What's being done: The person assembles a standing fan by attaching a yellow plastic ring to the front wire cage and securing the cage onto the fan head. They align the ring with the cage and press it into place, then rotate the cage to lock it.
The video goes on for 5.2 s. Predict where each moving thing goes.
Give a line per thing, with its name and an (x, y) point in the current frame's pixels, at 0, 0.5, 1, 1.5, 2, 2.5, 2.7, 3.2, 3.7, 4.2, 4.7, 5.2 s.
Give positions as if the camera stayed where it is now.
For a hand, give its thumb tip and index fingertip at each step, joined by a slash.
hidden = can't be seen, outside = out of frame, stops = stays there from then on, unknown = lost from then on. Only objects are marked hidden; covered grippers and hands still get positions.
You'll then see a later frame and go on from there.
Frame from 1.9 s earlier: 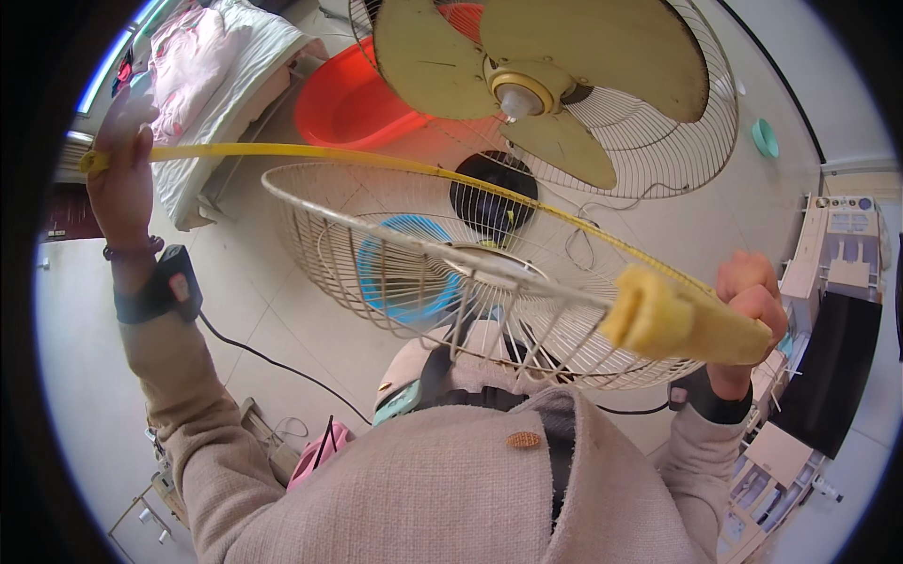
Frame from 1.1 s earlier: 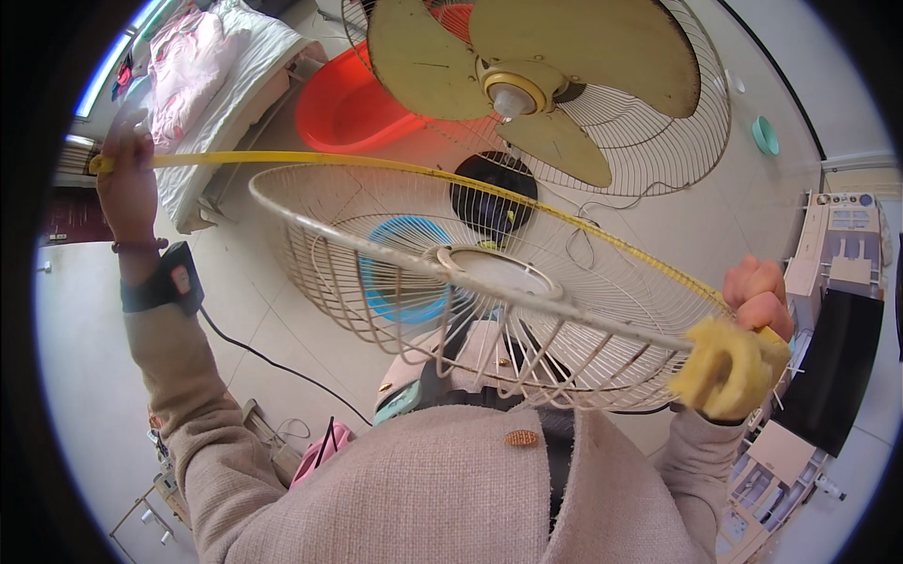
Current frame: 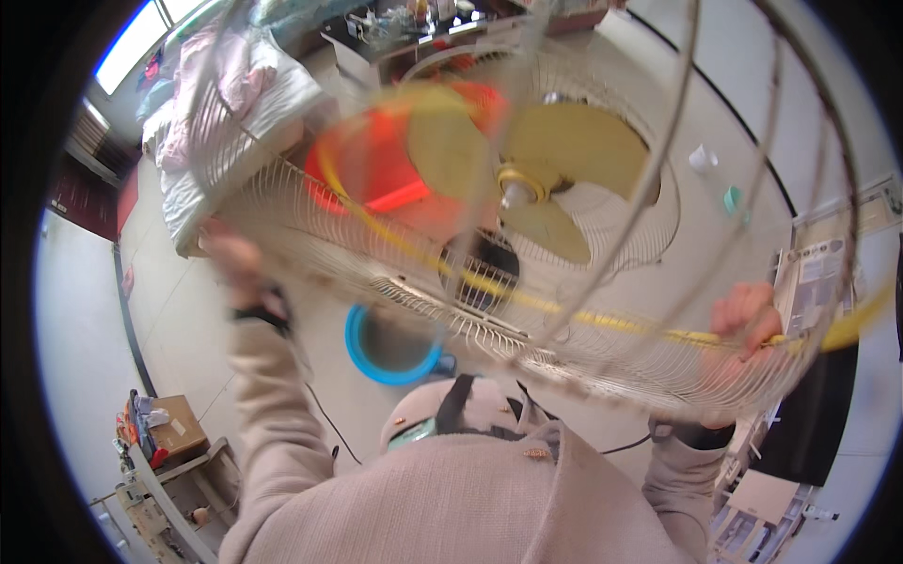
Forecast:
round wire front fan cage: (487, 268) (502, 200) (533, 156) (555, 82) (557, 99) (552, 112) (545, 117) (546, 127) (552, 138) (543, 144) (513, 157) (517, 186)
yellow plastic ring: (473, 282) (431, 293) (412, 276) (409, 269) (451, 244) (449, 256) (447, 256) (448, 256) (444, 259) (449, 262) (433, 266) (467, 267)
left hand: (239, 217)/(220, 217) (436, 274)/(443, 268) (409, 256)/(432, 248) (401, 229)/(421, 233) (453, 197)/(473, 197) (440, 199)/(462, 201) (432, 204)/(453, 206) (426, 205)/(449, 208) (421, 202)/(441, 203) (420, 209)/(434, 214) (410, 226)/(422, 238) (440, 236)/(453, 241)
right hand: (767, 339)/(747, 349) (790, 295)/(734, 291) (816, 274)/(756, 245) (827, 284)/(770, 297) (811, 310)/(759, 307) (807, 302)/(750, 304) (799, 298)/(742, 304) (796, 315)/(738, 320) (795, 321)/(742, 326) (778, 304)/(728, 301) (719, 260)/(689, 257) (655, 268)/(650, 265)

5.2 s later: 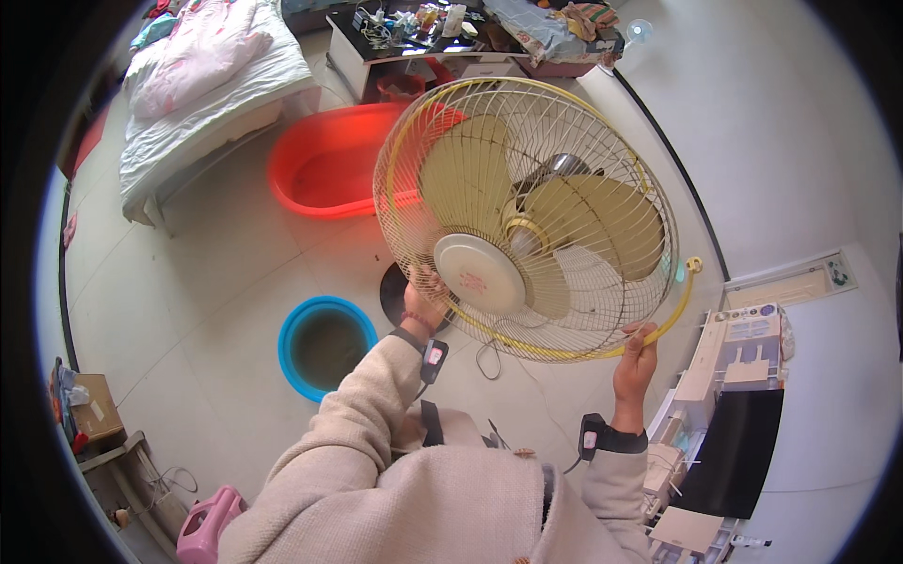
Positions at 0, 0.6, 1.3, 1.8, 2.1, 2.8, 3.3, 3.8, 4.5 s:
round wire front fan cage: (515, 233) (538, 239) (534, 237) (524, 233) (518, 233) (516, 236) (514, 230) stops
yellow plastic ring: (449, 303) (474, 309) (477, 313) (469, 313) (456, 309) stops
left hand: (413, 263)/(427, 271) (436, 268)/(451, 270) (434, 268)/(452, 259) (427, 271)/(439, 264) (424, 275)/(434, 265) (424, 270)/(435, 260) stops
right hand: (639, 333)/(631, 329) (647, 338)/(643, 329) (651, 327)/(647, 312) (648, 321)/(642, 310) (650, 321)/(644, 311) (646, 310)/(637, 302) (645, 308)/(639, 302) (638, 313)/(631, 322) (638, 311)/(636, 317)

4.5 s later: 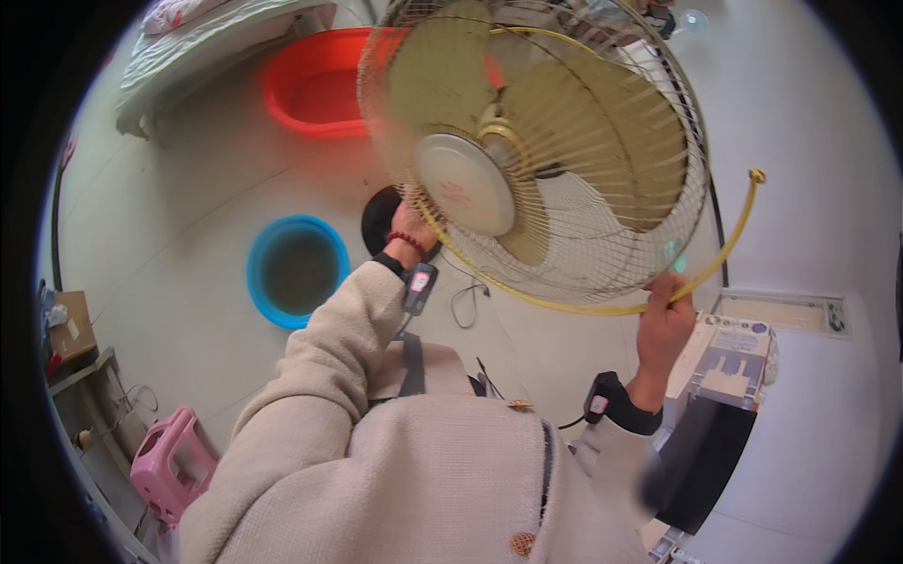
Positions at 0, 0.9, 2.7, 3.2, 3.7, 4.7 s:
round wire front fan cage: (522, 152) (532, 148) (550, 145) (551, 145) (550, 143) (559, 142)
yellow plastic ring: (439, 234) (435, 228) (448, 212) (447, 208) (451, 206) (456, 203)
left hand: (415, 183)/(428, 181) (415, 184)/(433, 180) (436, 187)/(441, 175) (444, 190)/(446, 173) (435, 184)/(444, 173) (448, 185)/(452, 173)
right hand: (661, 275)/(655, 283) (672, 271)/(660, 275) (694, 274)/(687, 268) stops

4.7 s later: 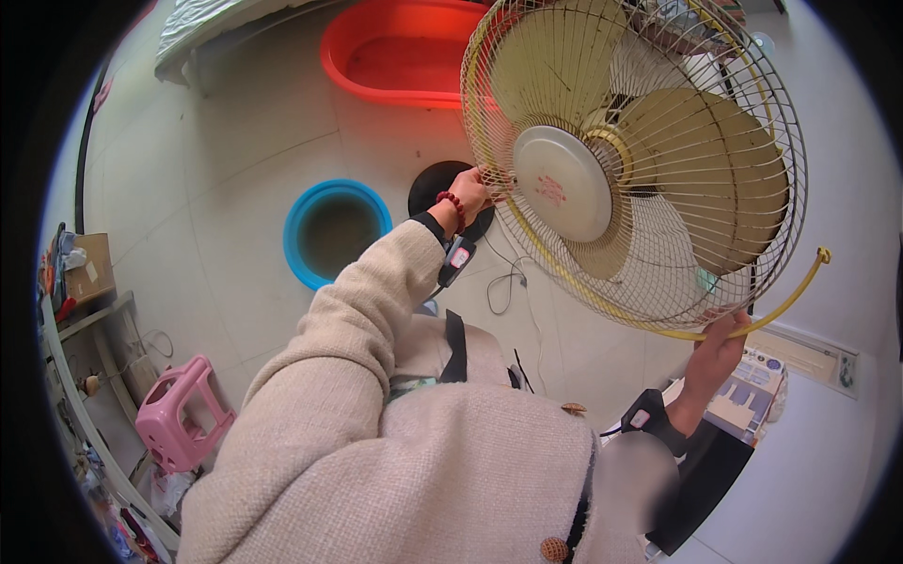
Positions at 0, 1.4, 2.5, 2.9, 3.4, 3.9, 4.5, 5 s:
round wire front fan cage: (618, 162) (618, 156) (606, 159) (608, 158) (603, 157) stops
left hand: (501, 181)/(506, 169) (494, 183)/(505, 173) (489, 178)/(499, 174) stops
right hand: (728, 315)/(720, 309) (724, 307)/(719, 305) (725, 300)/(717, 301) (724, 298)/(716, 300) (722, 298)/(711, 302) (721, 298)/(712, 304) (722, 301)/(725, 300) (713, 302)/(716, 298)

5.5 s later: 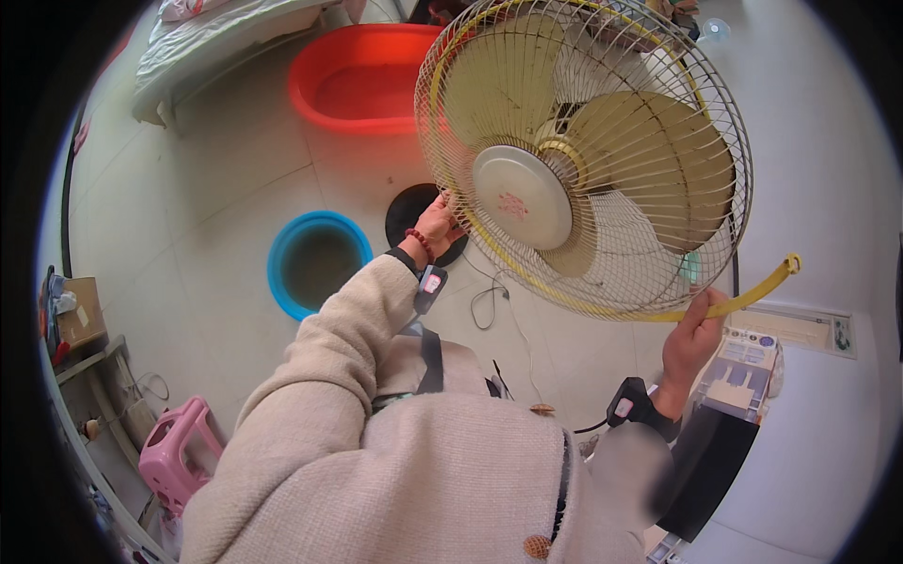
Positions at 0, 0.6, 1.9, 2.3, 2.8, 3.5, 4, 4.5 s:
round wire front fan cage: (570, 166) (574, 169) (564, 168) (567, 169) (564, 171) (559, 178) (559, 181) (570, 190)
right hand: (701, 295)/(697, 292) (707, 296)/(697, 301) (705, 298)/(696, 293) (702, 296)/(687, 290) (698, 301)/(682, 295) (704, 302)/(687, 295) (703, 302)/(691, 290) (715, 307)/(701, 296)

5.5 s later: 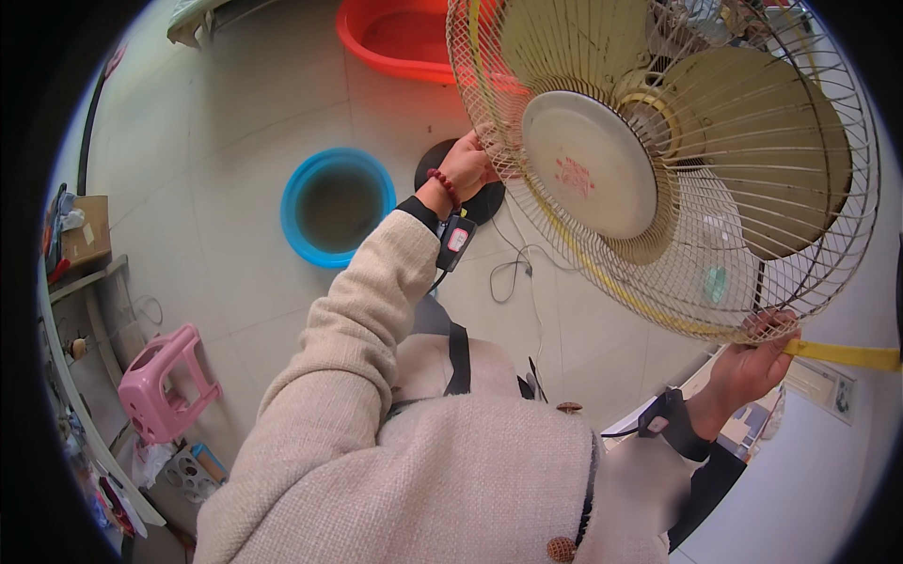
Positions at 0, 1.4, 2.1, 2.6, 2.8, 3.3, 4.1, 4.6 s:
right hand: (793, 333)/(780, 319) (797, 338)/(783, 324) (804, 333)/(788, 323) (806, 327)/(775, 313) (807, 327)/(769, 315) (812, 320)/(773, 313) (816, 326)/(780, 321) (807, 304)/(790, 303)

